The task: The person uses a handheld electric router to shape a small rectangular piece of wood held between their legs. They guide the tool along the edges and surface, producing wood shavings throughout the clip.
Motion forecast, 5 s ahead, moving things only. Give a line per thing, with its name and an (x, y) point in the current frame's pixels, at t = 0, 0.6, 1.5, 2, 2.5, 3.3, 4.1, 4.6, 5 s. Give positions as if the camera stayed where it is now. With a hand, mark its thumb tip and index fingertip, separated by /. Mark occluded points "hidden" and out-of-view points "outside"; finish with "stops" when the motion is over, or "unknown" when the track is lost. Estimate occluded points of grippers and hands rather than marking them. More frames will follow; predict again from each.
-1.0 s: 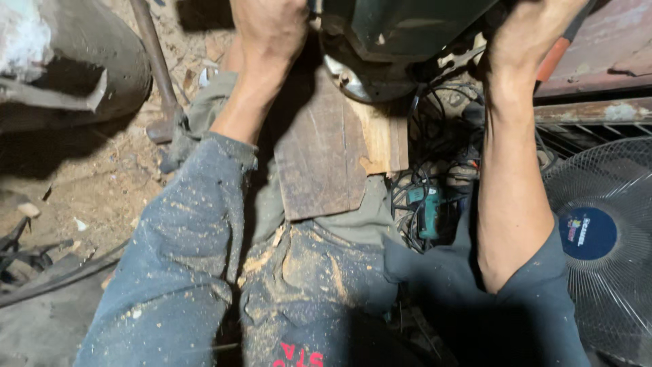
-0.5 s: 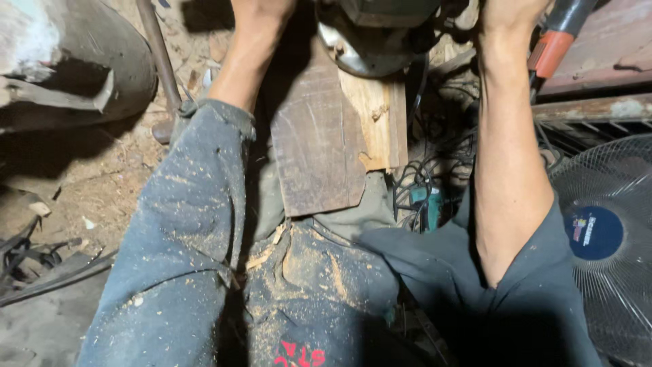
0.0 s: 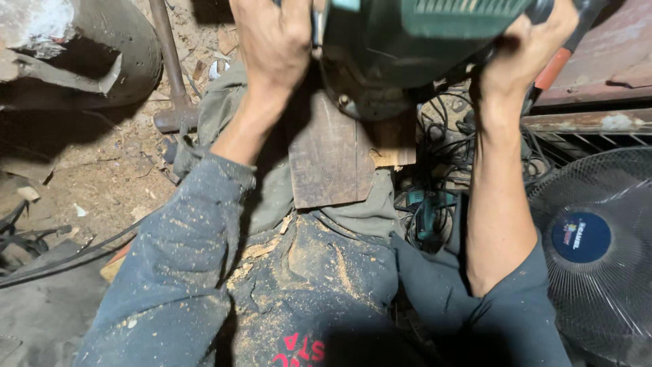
green electric router: (407, 43) (412, 74) (409, 98) (416, 91) (418, 94) (404, 77) (421, 89) (418, 94) (413, 80)
left hand: outside/(304, 8) (296, 35)/(300, 42) unknown

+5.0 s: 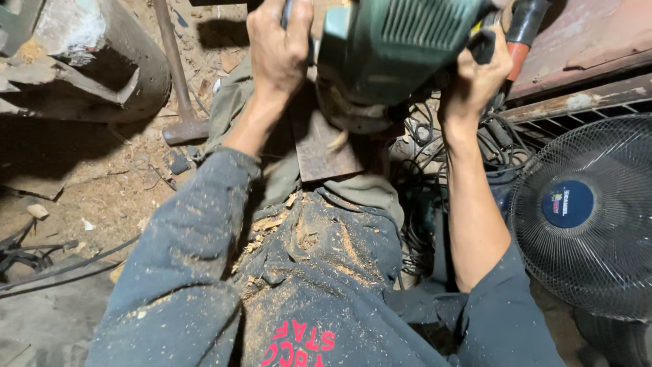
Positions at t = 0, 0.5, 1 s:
green electric router: (395, 49) (400, 60) (411, 59)
left hand: outside/(302, 4) (307, 17)/(310, 23) (315, 15)/(317, 24)
right hand: (471, 41)/(474, 56) (466, 56)/(463, 70) (472, 57)/(466, 74)

